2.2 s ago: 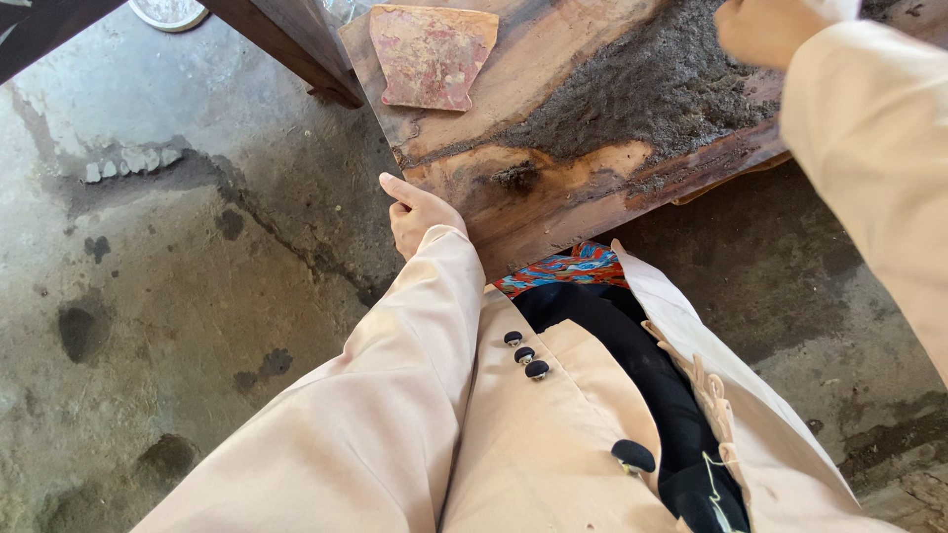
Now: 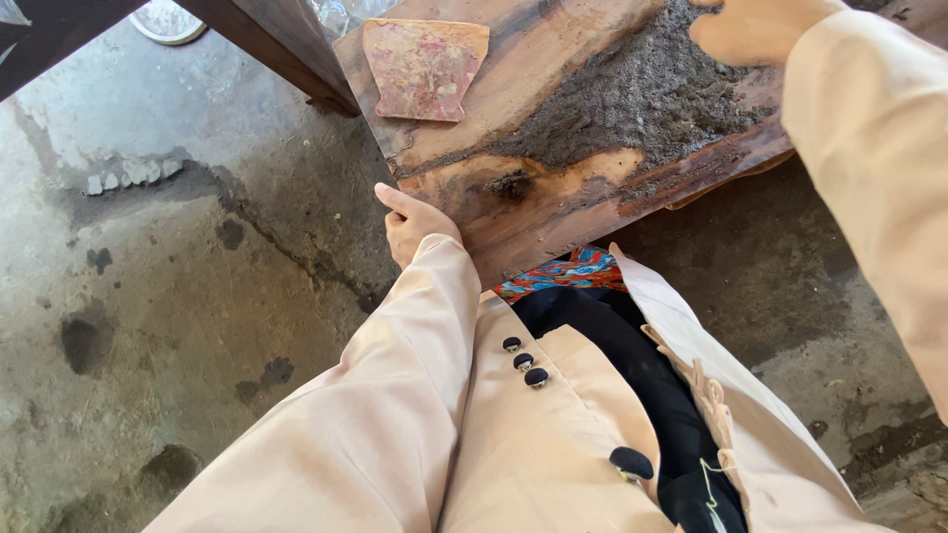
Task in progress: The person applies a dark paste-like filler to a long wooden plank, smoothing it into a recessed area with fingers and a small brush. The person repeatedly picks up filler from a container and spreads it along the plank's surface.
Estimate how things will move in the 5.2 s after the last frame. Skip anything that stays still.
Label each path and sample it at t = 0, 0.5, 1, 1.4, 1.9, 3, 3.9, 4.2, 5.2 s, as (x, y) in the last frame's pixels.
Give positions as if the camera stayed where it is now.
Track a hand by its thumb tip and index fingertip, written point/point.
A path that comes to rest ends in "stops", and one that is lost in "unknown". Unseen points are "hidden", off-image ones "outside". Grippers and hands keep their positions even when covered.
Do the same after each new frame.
right hand: (698, 35)/(706, 26) (656, 50)/outside (673, 57)/(669, 18) (656, 79)/(649, 30) (623, 90)/(614, 40) (617, 167)/(596, 110) (605, 183)/(597, 116) (601, 178)/(583, 105) (603, 169)/(592, 109)

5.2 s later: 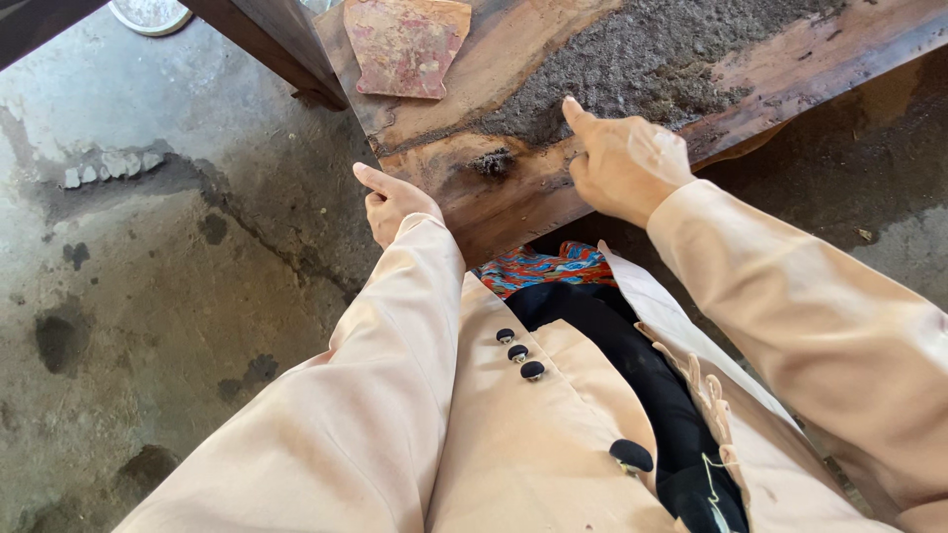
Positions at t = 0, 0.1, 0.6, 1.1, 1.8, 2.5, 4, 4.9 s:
right hand: (588, 159)/(577, 100) (585, 154)/(572, 102) (591, 140)/(583, 101) (567, 152)/(569, 91) (576, 138)/(571, 80) (591, 152)/(590, 95) (568, 218)/(554, 153) (565, 203)/(543, 137)

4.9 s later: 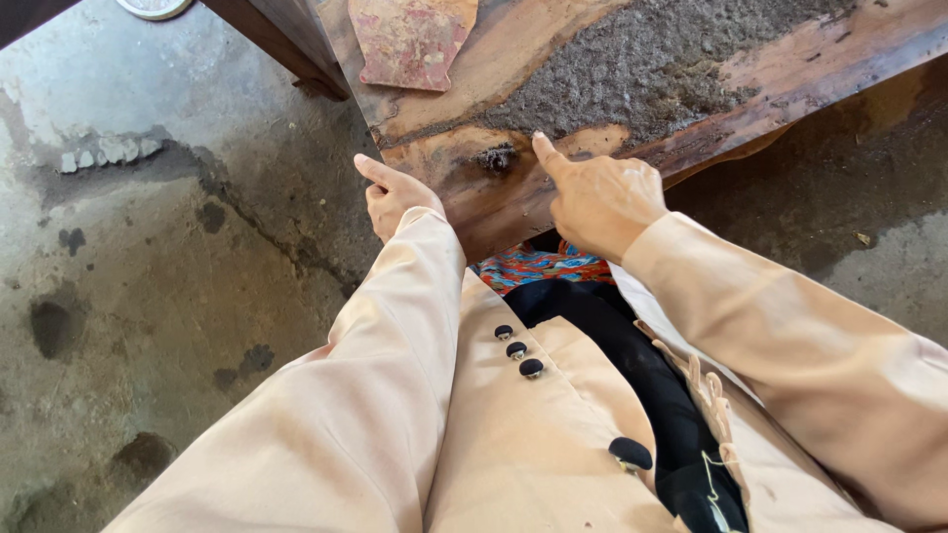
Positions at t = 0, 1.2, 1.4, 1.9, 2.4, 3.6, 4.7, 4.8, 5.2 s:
small lump of dark filler: (498, 157) (498, 157) (498, 157) (498, 157) (498, 157) (498, 157) (512, 169) (522, 171) (530, 116)
left hand: (356, 157)/(401, 185) (352, 160)/(394, 189) (352, 160)/(397, 189) (351, 158)/(394, 187) (351, 157)/(397, 185) (352, 158)/(395, 186) (395, 190)/(415, 191) stops
right hand: (566, 200)/(546, 132) (586, 195)/(571, 143) (607, 191)/(604, 131) (604, 170)/(592, 118) (619, 178)/(626, 103) (646, 146)/(648, 73) (515, 175)/(505, 152) (520, 173)/(520, 153) (536, 125)/(531, 119)

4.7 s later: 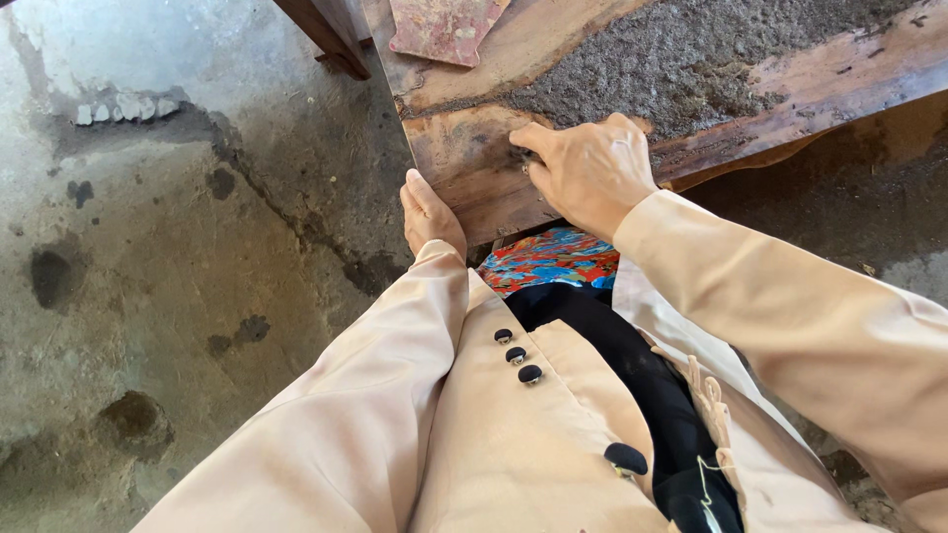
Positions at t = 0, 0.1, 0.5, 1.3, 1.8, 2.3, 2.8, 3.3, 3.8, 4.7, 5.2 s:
small lump of dark filler: (529, 157) (539, 160) (553, 106) (704, 99) (901, 57) outside outside outside outside outside outside
left hand: (409, 171)/(428, 175) (410, 171)/(427, 175) (409, 176)/(426, 182) (382, 175)/(384, 183) (568, 17)/(566, 12) (775, 50)/(764, 49) outside outside/(777, 13) outside outside outside
right hand: (530, 166)/(523, 142) (535, 164)/(538, 145) (557, 117)/(552, 112) (721, 103)/(697, 93) (895, 74)/(858, 58) outside outside outside outside outside outside

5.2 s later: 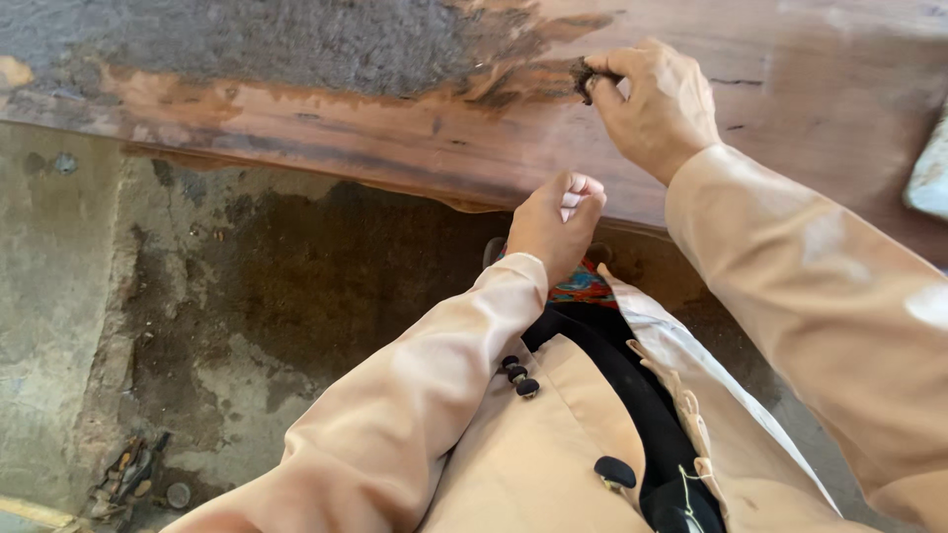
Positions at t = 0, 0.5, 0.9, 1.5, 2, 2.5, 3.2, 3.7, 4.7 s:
small lump of dark filler: (585, 78) (573, 96) stops
small paintbrush with dark handle: hidden hidden hidden hidden outside (777, 77) (917, 95) (843, 143) (837, 72)
left hand: (596, 198)/(593, 194) (581, 196)/(578, 191) (677, 176)/(671, 169) (805, 172)/(794, 160) (836, 126)/(814, 124) (759, 76)/(754, 105) (572, 148)/(572, 157) (355, 119)/(288, 122) (369, 104)/(300, 103)
right hand: (594, 79)/(590, 61) outside (697, 222)/(682, 207) (895, 138)/(864, 109) outside (812, 149)/(877, 8) outside (840, 151)/(831, 119) (897, 63)/(877, 36)

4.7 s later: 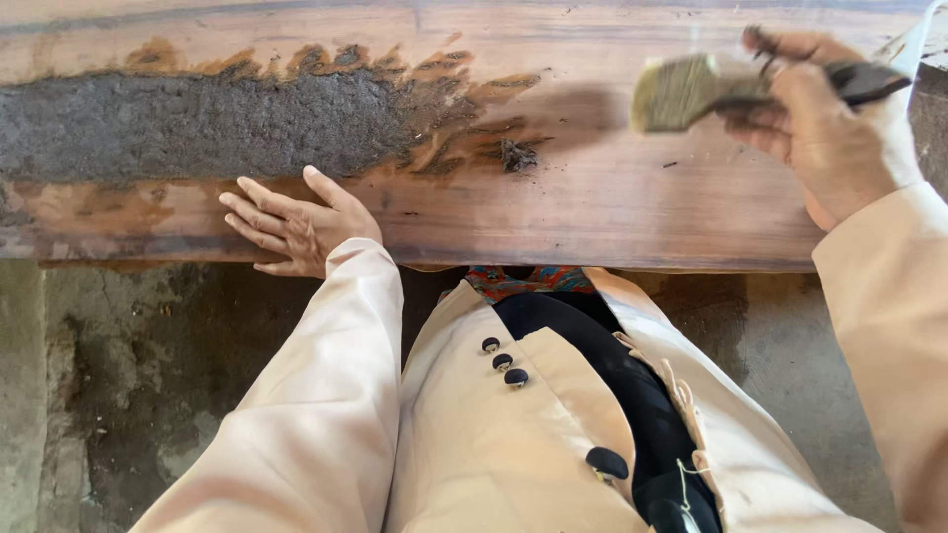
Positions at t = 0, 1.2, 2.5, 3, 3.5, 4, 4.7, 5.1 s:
small lump of dark filler: (517, 154) (517, 154) (517, 154) (517, 154) (517, 154) (517, 154) (506, 152) (491, 114)
small paintbrush with dark handle: (748, 89) (653, 151) (424, 254) (705, 49) hidden hidden hidden (771, 144)
left hand: (309, 164)/(236, 174) (338, 170)/(257, 167) (440, 308)/(438, 302) (312, 244)/(263, 207) (319, 252)/(240, 198) (345, 256)/(257, 194) (333, 199)/(258, 181) (262, 172)/(192, 198)
right hand: (798, 78)/(776, 54) (645, 164)/(614, 138) (434, 245)/(404, 224) (679, 126)/(665, 104) (688, 178)/(688, 162) (650, 156)/(651, 141) (573, 157)/(579, 140) (551, 122)/(556, 109)

